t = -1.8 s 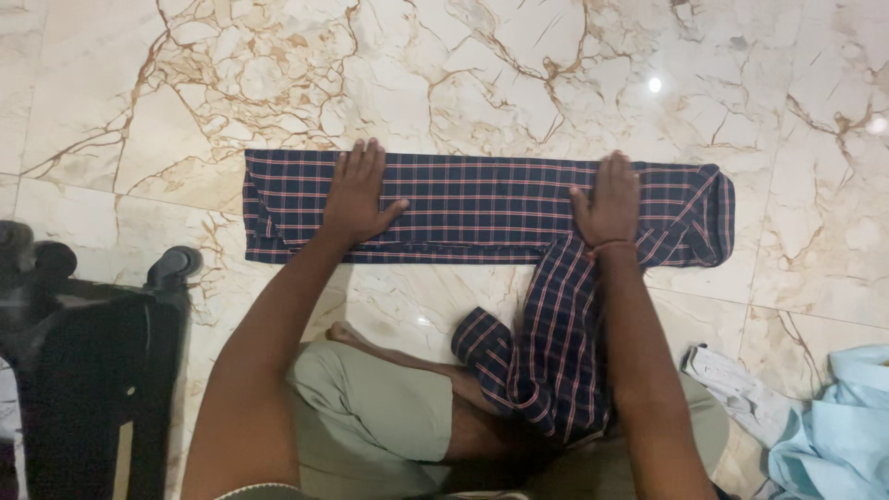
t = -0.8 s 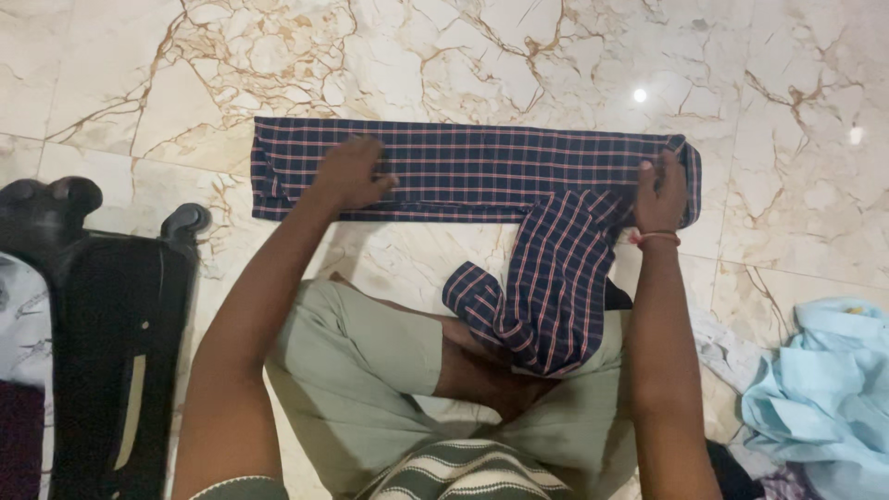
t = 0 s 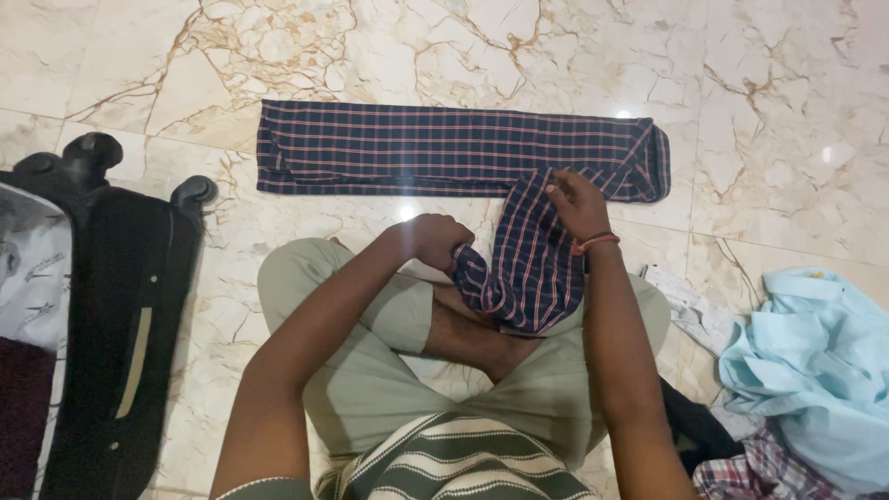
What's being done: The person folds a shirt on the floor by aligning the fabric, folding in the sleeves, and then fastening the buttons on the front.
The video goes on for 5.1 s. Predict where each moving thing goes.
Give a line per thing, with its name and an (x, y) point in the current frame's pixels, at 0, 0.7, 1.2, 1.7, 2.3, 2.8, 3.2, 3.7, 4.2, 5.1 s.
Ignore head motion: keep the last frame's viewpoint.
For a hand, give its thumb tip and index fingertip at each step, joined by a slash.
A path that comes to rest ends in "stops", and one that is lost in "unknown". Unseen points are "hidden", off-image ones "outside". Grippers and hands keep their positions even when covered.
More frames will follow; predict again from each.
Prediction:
navy plaid shirt: (483, 156) (487, 161) (477, 154) (468, 155) (453, 142) (448, 140) (461, 139) (450, 146) (446, 141) (454, 146)
left hand: (450, 278)/(459, 254) (452, 407)/(513, 351) (454, 246)/(467, 213) (369, 122)/(362, 112) (271, 93)/(264, 82) (261, 95)/(256, 88) (282, 91)/(278, 88) (271, 94)/(267, 90) (263, 80)/(259, 74) (265, 114)/(258, 111)
right hand: (549, 188)/(556, 177) (547, 196)/(550, 185) (531, 226)/(523, 191) (540, 247)/(536, 221) (597, 170)/(598, 156) (604, 147)/(602, 143) (580, 140)/(585, 130) (488, 198)/(491, 195) (507, 195)/(507, 192) (630, 139)/(630, 133)

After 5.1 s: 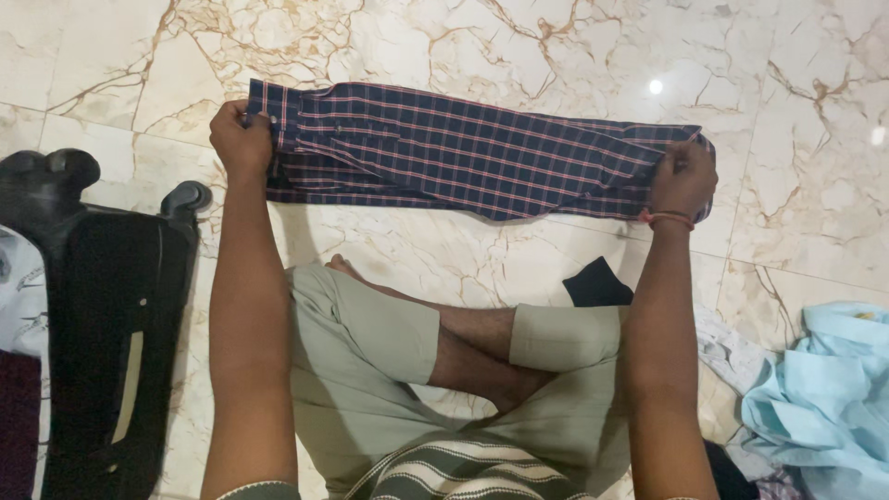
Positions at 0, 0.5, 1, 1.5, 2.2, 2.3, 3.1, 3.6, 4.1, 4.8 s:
navy plaid shirt: (472, 157) (474, 163) (472, 164) (475, 157) (483, 168) (485, 167) (507, 170) (511, 168) stops
left hand: (261, 112)/(254, 109) (261, 121)/(258, 111) (314, 154)/(286, 136) (425, 194)/(425, 143) (428, 180)/(396, 115) (403, 167)/(346, 110) (330, 146)/(272, 131) (325, 138)/(306, 140) (323, 136)/(296, 126) (347, 132)/(345, 124)
right hand: (672, 157)/(673, 151) (609, 165)/(612, 158) (479, 237)/(482, 225) (458, 201)/(463, 173) (571, 172)/(607, 139) (579, 173)/(615, 143) (653, 166)/(710, 154) (441, 174)/(460, 139) (407, 143)/(423, 114) (450, 152)/(448, 132)

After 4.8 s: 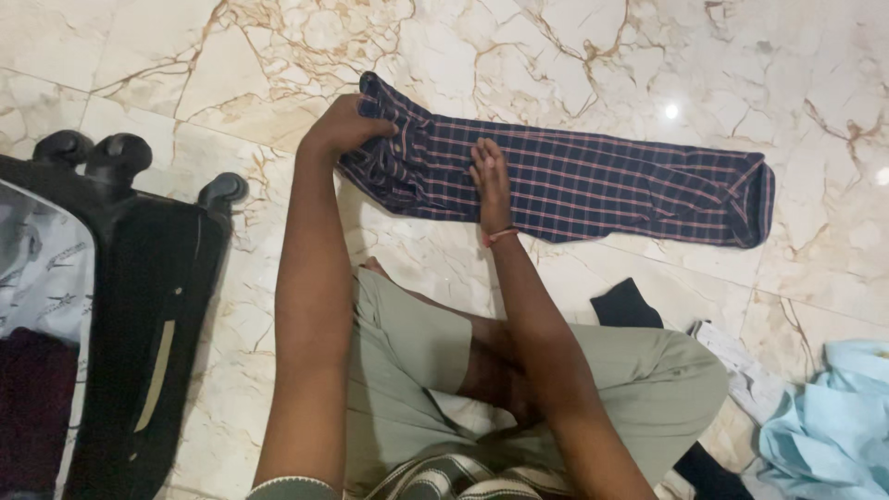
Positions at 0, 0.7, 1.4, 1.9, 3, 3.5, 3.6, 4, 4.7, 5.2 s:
navy plaid shirt: (553, 182) (595, 191) (597, 193) (593, 191) (583, 190) (584, 188) (586, 189) (623, 185) stops
left hand: (391, 135)/(389, 127) (482, 146)/(478, 117) (483, 193)/(490, 181) (426, 176)/(436, 167) (406, 204)/(433, 188) (424, 191)/(430, 167) (427, 186)/(437, 161) (437, 188)/(454, 157) (478, 186)/(484, 157) (553, 183)/(551, 159)
right hand: (489, 162)/(486, 143) (529, 160)/(498, 153) (519, 174)/(504, 172) (518, 179)/(533, 163) (451, 191)/(453, 171) (447, 226)/(455, 167) (458, 227)/(449, 175) (551, 197)/(553, 183) (577, 199)/(572, 184) (577, 203)/(569, 187)

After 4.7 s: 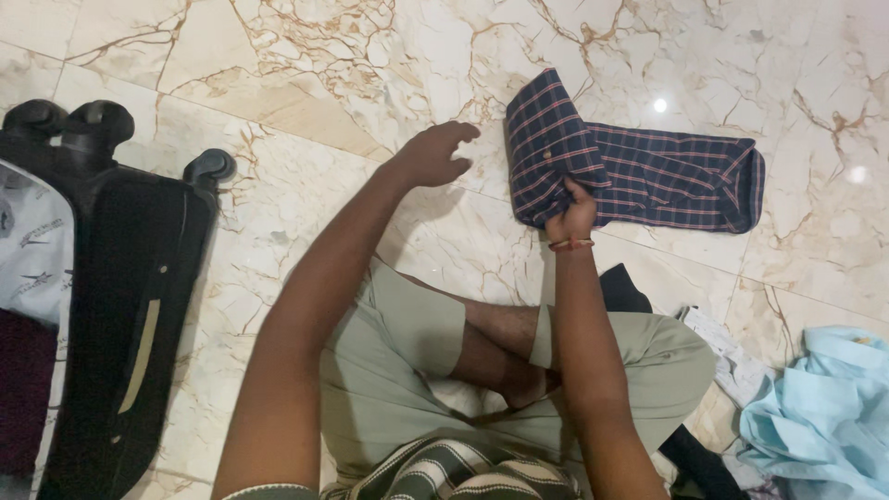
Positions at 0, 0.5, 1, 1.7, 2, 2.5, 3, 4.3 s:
navy plaid shirt: (622, 169) (621, 169) (622, 168) (622, 169) (620, 169) (608, 160) (569, 132) (606, 196)
left hand: (470, 163)/(477, 133) (546, 161)/(545, 137) (536, 140)/(534, 136) (541, 150)/(539, 135) (554, 129)/(562, 120) (497, 88)/(499, 87) (438, 44)/(451, 53) (675, 160)/(714, 121)
right hand: (569, 180)/(565, 165) (569, 184)/(561, 167) (568, 180)/(559, 165) (565, 183)/(558, 171) (558, 185)/(557, 173) (580, 176)/(588, 146) (479, 175)/(507, 129) (737, 237)/(719, 191)

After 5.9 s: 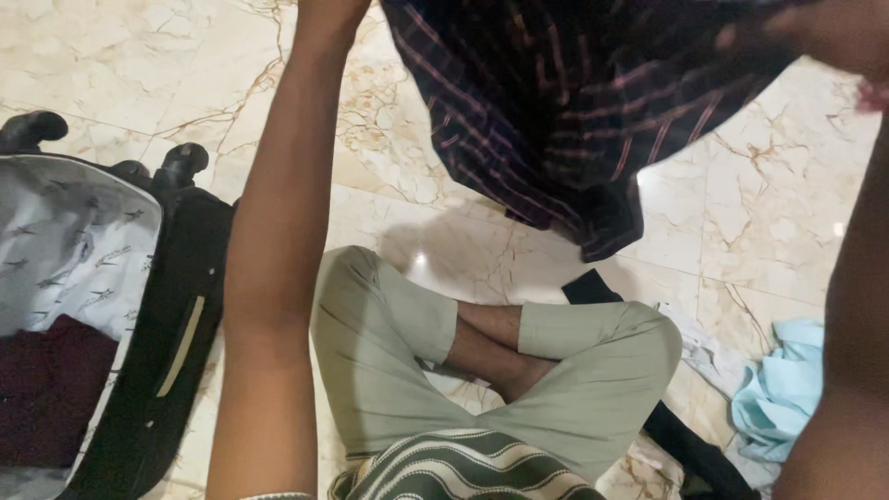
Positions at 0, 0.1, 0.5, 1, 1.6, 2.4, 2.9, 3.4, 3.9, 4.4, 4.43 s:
navy plaid shirt: (563, 104) (539, 114) (519, 138) (538, 49) (472, 140) (484, 218) (480, 212) (484, 216) stops
right hand: (692, 122)/(682, 95) (726, 170)/(717, 144) (739, 91)/(741, 88) (663, 134)/(658, 122) (613, 250)/(609, 240) (519, 220)/(515, 213) (497, 225)/(494, 214) (480, 240)/(482, 235) (489, 238)/(489, 235) stops

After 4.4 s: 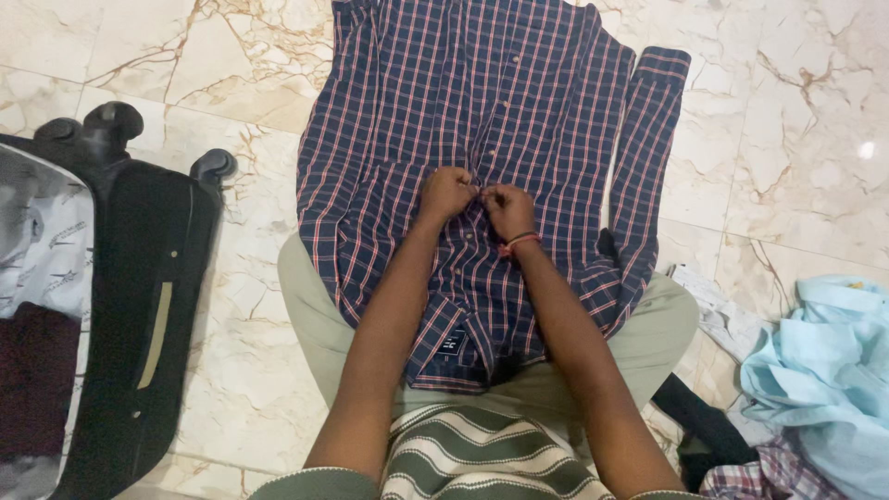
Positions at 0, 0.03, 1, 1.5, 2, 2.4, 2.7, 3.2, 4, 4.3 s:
left hand: (473, 191)/(464, 190) (475, 191)/(467, 189) (477, 191)/(479, 187) (484, 194)/(483, 190) (484, 193)/(486, 181) (482, 196)/(486, 188) (484, 200)/(489, 194) (483, 201)/(489, 196) (483, 201)/(476, 200) (486, 183)/(482, 175)

